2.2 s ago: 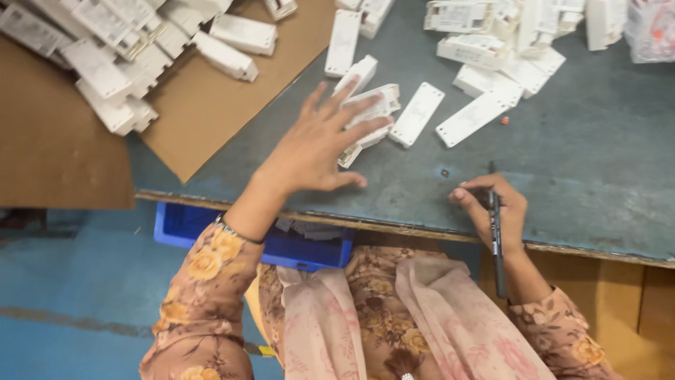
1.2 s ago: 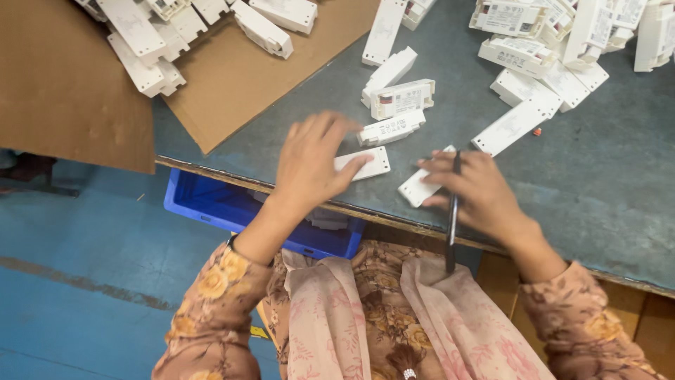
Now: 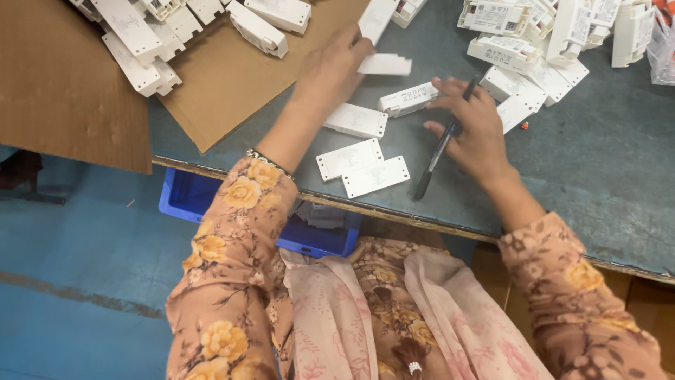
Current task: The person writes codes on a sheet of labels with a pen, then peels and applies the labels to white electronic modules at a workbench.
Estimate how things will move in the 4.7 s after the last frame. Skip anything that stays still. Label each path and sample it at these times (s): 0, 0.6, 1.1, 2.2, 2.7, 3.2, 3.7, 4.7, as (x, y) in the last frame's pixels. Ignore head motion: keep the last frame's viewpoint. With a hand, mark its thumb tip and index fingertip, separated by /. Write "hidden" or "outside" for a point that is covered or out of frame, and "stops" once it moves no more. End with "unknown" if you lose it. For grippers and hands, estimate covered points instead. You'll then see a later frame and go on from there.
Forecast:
black marker pen: (447, 137) (440, 130) (466, 86) (550, 300) hidden hidden hidden (476, 217)
white electronic module: (384, 65) (369, 83) (379, 93) (368, 95) stops
white electronic module: (409, 99) (409, 104) (435, 57) (377, 67) stops
left hand: (359, 70)/(366, 53) (356, 74)/(354, 70) (363, 109)/(377, 84) (269, 130)/(261, 113) (268, 131)/(260, 112) (271, 131)/(263, 112) (272, 132)/(263, 112) (341, 220)/(334, 186)
right hand: (424, 128)/(434, 107) (425, 113)/(427, 98) (453, 64)/(460, 49) (598, 341)/(583, 338) (584, 371)/(580, 359) (606, 379)/(587, 365) outside/(586, 377) (455, 180)/(463, 184)

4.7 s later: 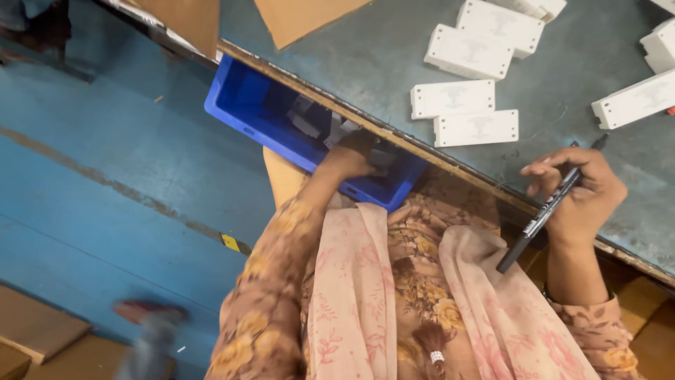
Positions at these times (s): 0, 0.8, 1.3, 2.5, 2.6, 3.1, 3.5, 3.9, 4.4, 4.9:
black marker pen: (551, 206) (562, 207) (570, 217) (587, 211) (592, 206) (588, 202) (582, 205) (578, 204) (573, 205) (595, 201)
left hand: (381, 172)/(383, 133) (423, 130)/(420, 114) (332, 54)/(323, 41) (342, 102)/(330, 69) (346, 100)/(339, 66) (338, 101)/(330, 71) (361, 118)/(354, 116) (360, 100)/(352, 104) (325, 90)/(313, 82) (342, 47)/(339, 35)
right hand: (542, 159)/(547, 166) (555, 164)/(563, 167) (561, 171)/(568, 177) (576, 165)/(582, 168) (579, 164)/(588, 166) (575, 162)/(585, 166) (567, 163)/(575, 167) (565, 158)/(573, 162) (559, 161)/(569, 163) (580, 159)/(590, 162)

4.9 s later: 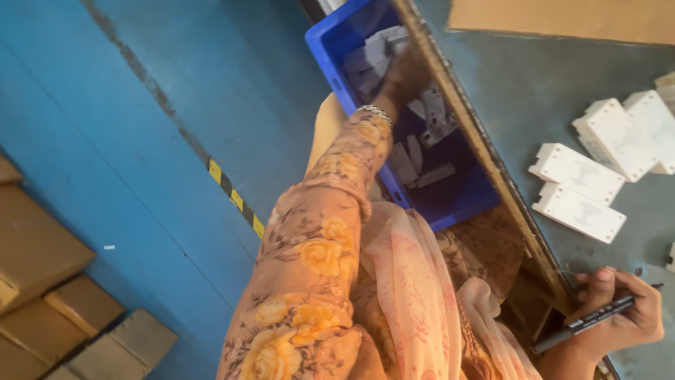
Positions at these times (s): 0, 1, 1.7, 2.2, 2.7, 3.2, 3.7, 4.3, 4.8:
black marker pen: (594, 318) (599, 323) (586, 328) (566, 326) (562, 322) (564, 322) (572, 323) (603, 253) (654, 163)
white electronic module: (578, 174) (578, 174) (578, 174) (578, 174) (578, 174) (578, 174) (578, 174) (555, 164) (551, 173)
white electronic module: (580, 213) (580, 213) (580, 213) (580, 213) (580, 213) (580, 213) (580, 213) (535, 195) (526, 203)
white electronic module: (616, 139) (616, 139) (616, 139) (616, 139) (616, 139) (616, 139) (616, 139) (598, 141) (610, 155)
white electronic module: (667, 89) (667, 89) (667, 89) (667, 89) (667, 89) (667, 89) (667, 89) (667, 89) outside
left hand: (445, 56)/(448, 43) (448, 70)/(457, 43) (437, 88)/(442, 74) (415, 154)/(416, 149) (427, 131)/(431, 110) (458, 140)/(463, 121) (416, 238)/(436, 220) (489, 199)/(543, 120) (504, 215)/(559, 119)
right hand: (602, 276)/(606, 283) (605, 277)/(611, 287) (595, 278)/(596, 287) (579, 276)/(580, 283) (573, 270)/(575, 279) (574, 269)/(577, 278) (570, 268)/(588, 276) (602, 204)/(640, 204) (642, 135)/outside

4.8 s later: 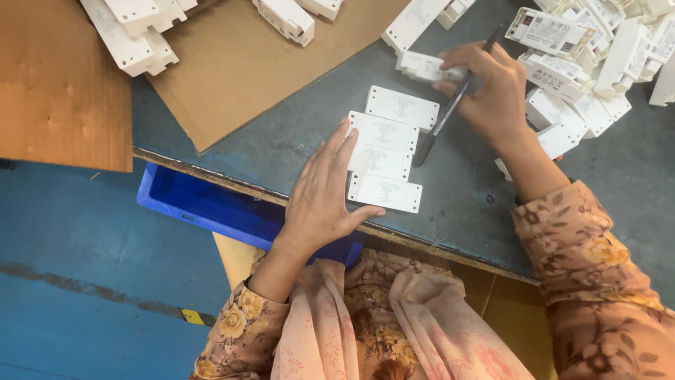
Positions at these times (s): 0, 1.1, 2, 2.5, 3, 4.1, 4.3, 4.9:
black marker pen: (456, 98) (464, 137) (440, 93) (513, 101) (486, 108) (432, 88) (414, 92) (570, 98)
white electronic module: (380, 161) (380, 161) (380, 161) (380, 161) (380, 161) (386, 174) (384, 176) (401, 179)
white electronic module: (385, 192) (385, 192) (385, 192) (385, 192) (385, 192) (382, 203) (376, 203) (389, 209)
white electronic module: (402, 108) (402, 108) (402, 108) (402, 108) (411, 121) (411, 121) (420, 127) (420, 127)
white electronic module: (383, 133) (383, 133) (383, 133) (383, 133) (397, 147) (407, 152) stops
white electronic module: (429, 69) (421, 93) (421, 92) (421, 92) (420, 94) (420, 94) (432, 101) (432, 101)
white electronic module: (551, 142) (551, 142) (434, 57) (439, 70) (431, 70) (424, 67) (422, 67) (449, 75)
left hand: (384, 214)/(350, 130) (381, 230)/(351, 120) (345, 174)/(317, 122) (338, 70)/(362, 44) (374, 54)/(394, 40) (411, 228)/(363, 153) (381, 222)/(349, 153) (369, 213)/(351, 171)
right hand: (432, 85)/(444, 67) (445, 108)/(453, 82) (438, 70)/(452, 47) (509, 62)/(498, 52) (487, 65)/(479, 55) (429, 58)/(446, 40) (407, 70)/(423, 45) (537, 57)/(495, 45)

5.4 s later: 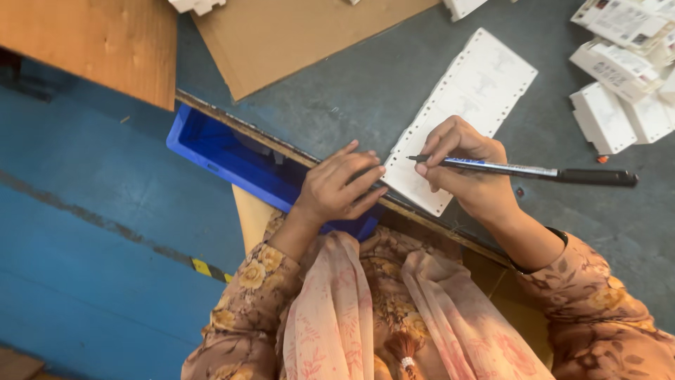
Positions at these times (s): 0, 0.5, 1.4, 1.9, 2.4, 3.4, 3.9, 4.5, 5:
black marker pen: (524, 171) (519, 169) (512, 236) (512, 236) (513, 234) (518, 233) (513, 234) (514, 233) (528, 223)
left hand: (385, 184)/(382, 166) (383, 174)/(380, 152) (388, 188)/(395, 180) stops
right hand: (421, 169)/(433, 164) (428, 159)/(439, 158) (414, 192)/(430, 196) (414, 196)/(428, 199) (415, 198)/(428, 197) (415, 195)/(430, 198) (413, 193)/(429, 196) (415, 191)/(432, 195) (421, 188)/(437, 192)

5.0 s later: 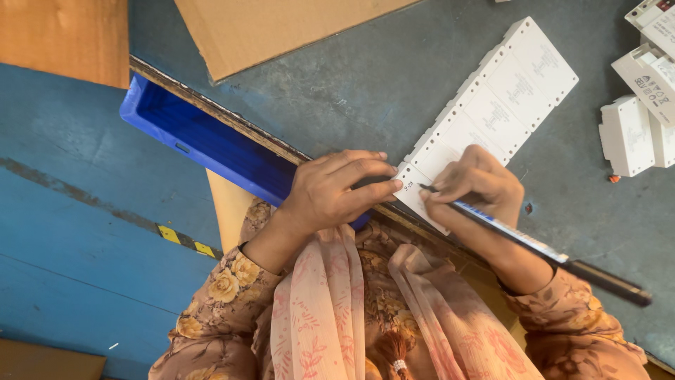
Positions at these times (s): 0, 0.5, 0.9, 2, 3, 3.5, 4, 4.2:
black marker pen: (535, 244) (529, 233) (529, 233) (537, 232) (534, 233) (536, 232) (567, 204) (550, 208)
left hand: (392, 187)/(399, 181) (409, 216)/(413, 155) (412, 217)/(414, 157) (411, 217)/(412, 157) (411, 217)/(412, 158) (410, 217)/(412, 157) (416, 233)/(425, 137) (416, 231)/(425, 138)
right hand: (424, 191)/(441, 199) (427, 179)/(444, 181) (426, 181)/(444, 182) (427, 180)/(447, 184) (430, 177)/(448, 183) (431, 174)/(448, 179) (453, 152)/(472, 157) (446, 157)/(464, 161)

